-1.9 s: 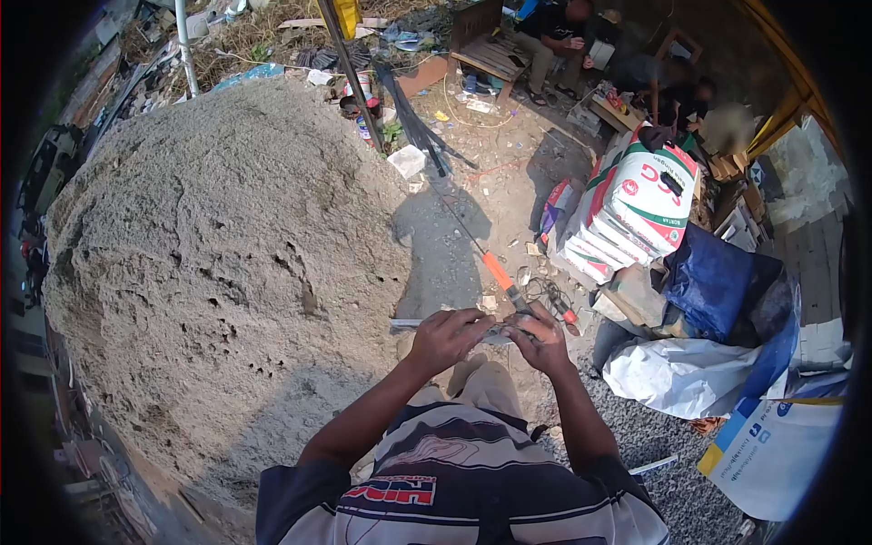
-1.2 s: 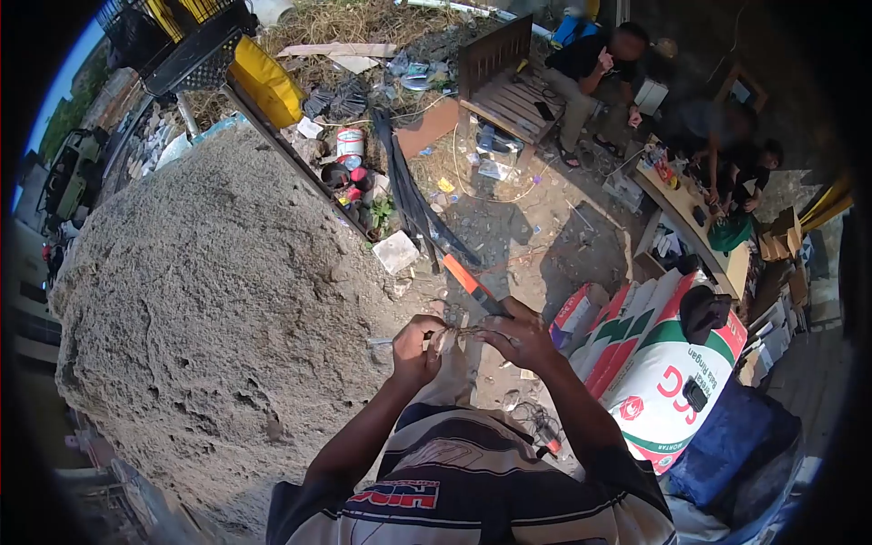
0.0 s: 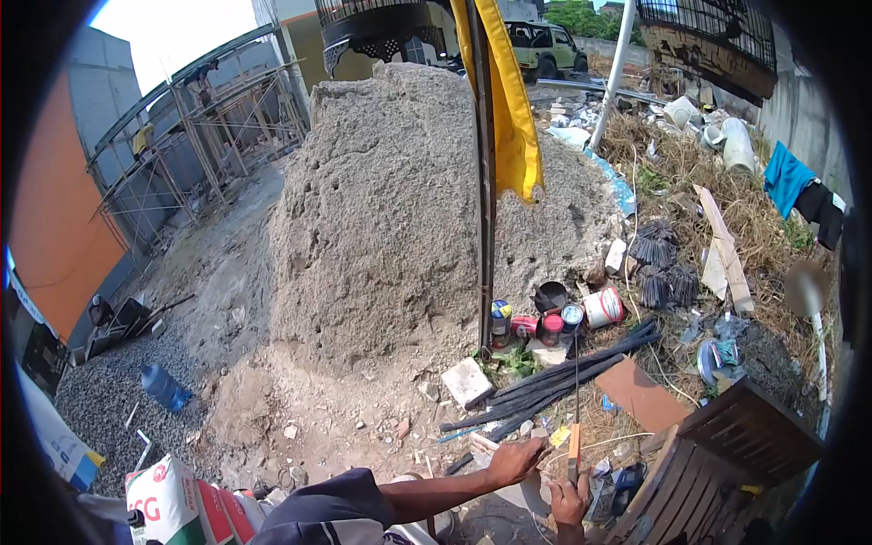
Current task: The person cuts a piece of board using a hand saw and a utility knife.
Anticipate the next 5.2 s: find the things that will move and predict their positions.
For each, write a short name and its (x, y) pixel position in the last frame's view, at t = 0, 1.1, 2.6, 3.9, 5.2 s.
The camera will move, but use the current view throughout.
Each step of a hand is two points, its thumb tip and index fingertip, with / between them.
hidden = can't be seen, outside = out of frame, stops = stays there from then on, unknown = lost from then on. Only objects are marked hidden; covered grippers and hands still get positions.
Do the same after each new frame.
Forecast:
hand saw with orange handle: (575, 433) (580, 476) hidden (560, 490) (560, 490)
left hand: (541, 456)/(542, 443) (554, 456)/(548, 452) (562, 458)/(560, 455) (553, 467)/(549, 467) (553, 482)/(553, 474)
right hand: (547, 489)/(561, 481) (558, 490)/(576, 481) (454, 482)/(471, 448) (553, 467)/(562, 458) (585, 460)/(577, 454)

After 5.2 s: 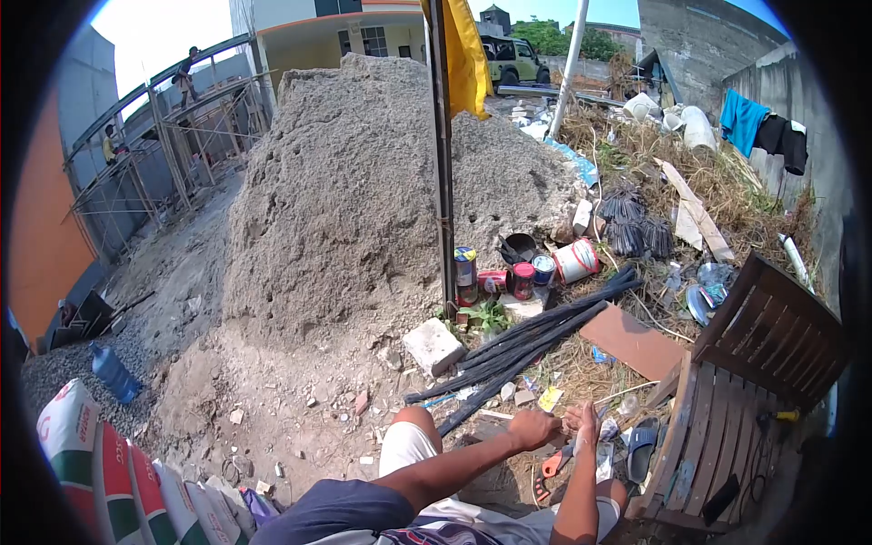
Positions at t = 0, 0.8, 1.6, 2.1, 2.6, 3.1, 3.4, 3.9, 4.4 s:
hand saw with orange handle: (561, 456) (560, 455) (593, 431) (562, 445) (593, 433) (560, 438) (560, 445) (555, 455) (558, 446)
grey piece of board: (525, 439) (517, 425) (526, 421) (519, 426) (512, 423) stops
left hand: (556, 435)/(554, 425) (561, 423)/(556, 414) (564, 408)/(556, 400) (560, 413)/(552, 404) (540, 404)/(532, 395) (539, 408)/(526, 396) (538, 407)/(525, 393) (533, 390)/(524, 387) (534, 402)/(527, 389)
right hand: (591, 403)/(578, 403) (579, 433)/(576, 436) (594, 469)/(593, 465) (530, 477)/(555, 454) (562, 487)/(582, 458) (538, 478)/(552, 465) (537, 484)/(553, 471) (536, 493)/(549, 482) (541, 485)/(555, 472)

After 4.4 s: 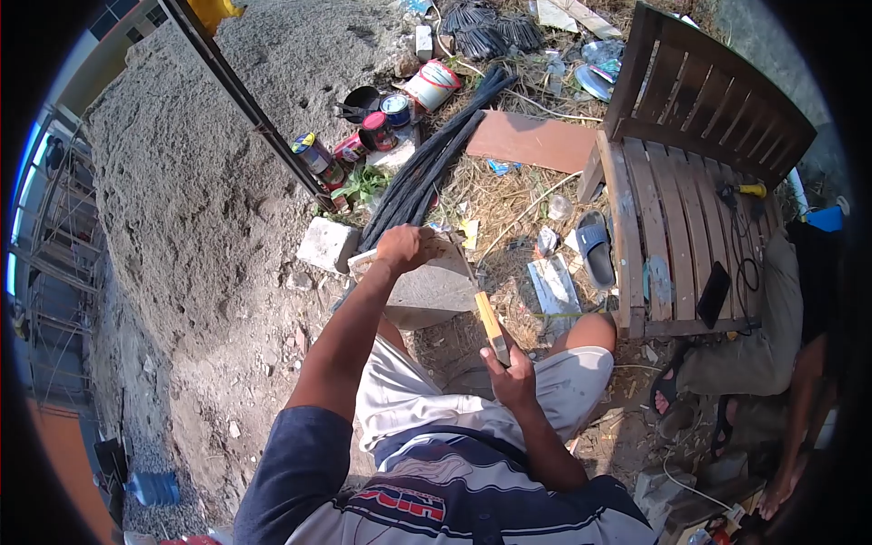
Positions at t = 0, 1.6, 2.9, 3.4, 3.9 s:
hand saw with orange handle: (482, 297) (483, 273) (476, 292) (496, 279) (416, 428)
grey piece of board: (425, 283) (424, 294) (423, 278) (424, 285) (412, 310)
left hand: (438, 254)/(424, 243) (454, 248)/(429, 260) (449, 236)/(424, 241) (454, 245)/(431, 249) (432, 254)/(435, 243)
right hand: (485, 352)/(496, 327) (479, 336)/(484, 319) (488, 340)/(489, 333) (486, 314)/(494, 313) (317, 300)/(298, 207)

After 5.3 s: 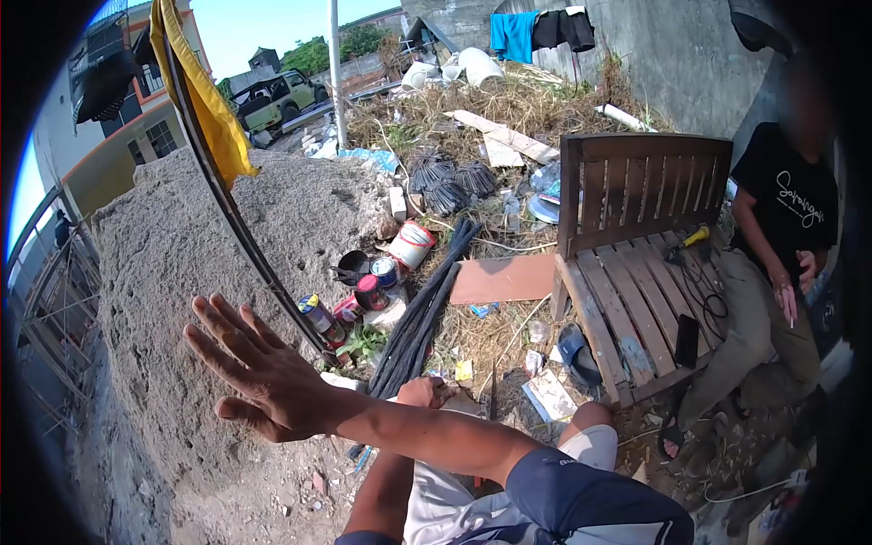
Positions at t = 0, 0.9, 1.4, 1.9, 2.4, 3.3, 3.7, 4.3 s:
hand saw with orange handle: (492, 409) (492, 439) (520, 450) stops
grey piece of board: (454, 406) (438, 419) (440, 420) (437, 425) (431, 421) (438, 417) stops
left hand: (442, 389)/(435, 388) (458, 393)/(440, 391) (458, 392)/(441, 391) (450, 383)/(438, 364) (152, 301)/(128, 294) (78, 285)/(50, 244) (86, 288)/(64, 242) (81, 269)/(58, 247)

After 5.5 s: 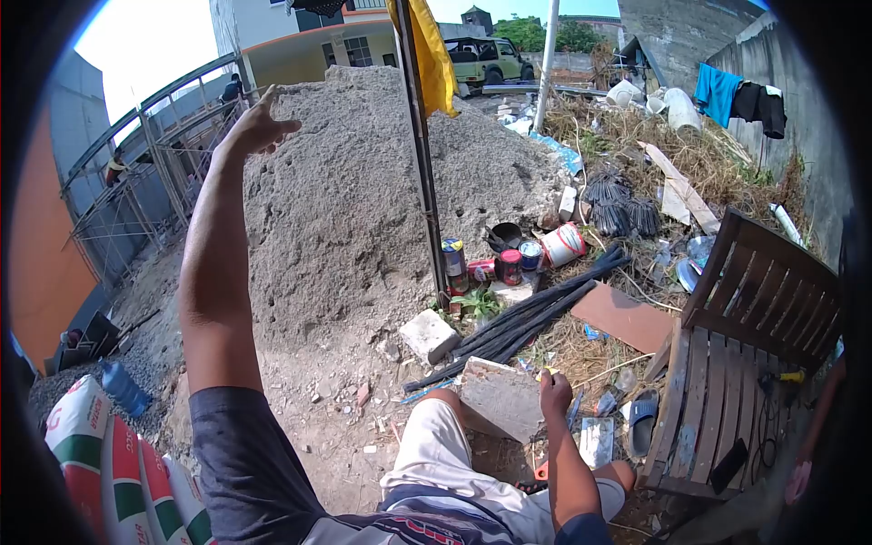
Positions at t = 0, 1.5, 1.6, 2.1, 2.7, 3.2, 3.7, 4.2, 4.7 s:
left hand: (296, 127)/(271, 85) (249, 131)/(218, 99) (251, 132)/(219, 99) (248, 37)/outside (225, 84)/(200, 50) (216, 123)/(188, 90) (224, 127)/(197, 89) (222, 144)/(210, 132) (236, 132)/(222, 96)

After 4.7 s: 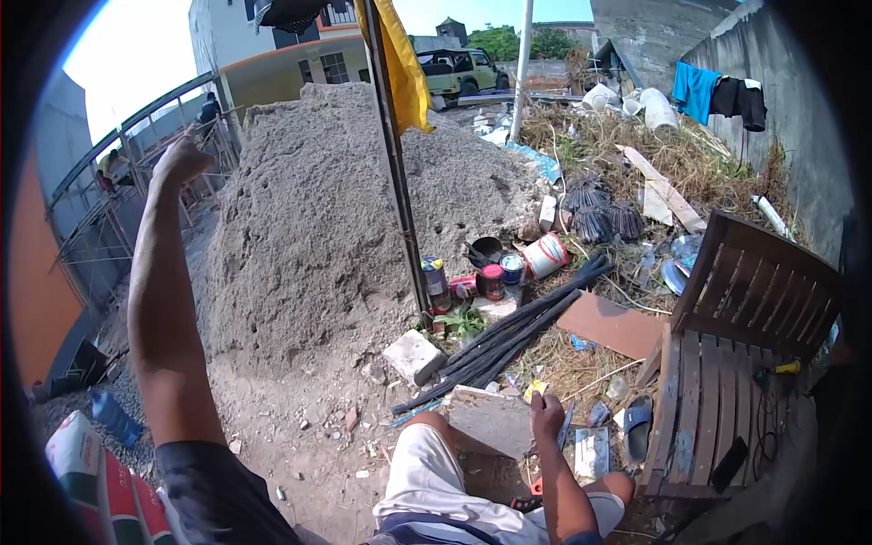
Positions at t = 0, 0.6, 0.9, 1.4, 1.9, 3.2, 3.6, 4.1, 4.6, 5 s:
hand saw with orange handle: (541, 480) (541, 480) (541, 480) (541, 480) (541, 480) (548, 471) (543, 462) (536, 464) stops
left hand: (204, 161)/(189, 123) (165, 95)/(202, 84) (352, 179)/(466, 133) (485, 394)/(484, 355) (489, 418)/(479, 397) (515, 409)/(503, 397) (513, 408)/(504, 396) (508, 408)/(502, 395) (511, 411)/(504, 396) (517, 399)/(513, 367)
right hand: (535, 394)/(540, 407) (536, 394)/(540, 405) (534, 395)/(539, 405) (534, 395)/(540, 407) (529, 398)/(536, 410) (536, 496)/(539, 505) (537, 472)/(543, 480) (488, 318)/(511, 288) (468, 323)/(488, 287) (428, 338)/(453, 301)

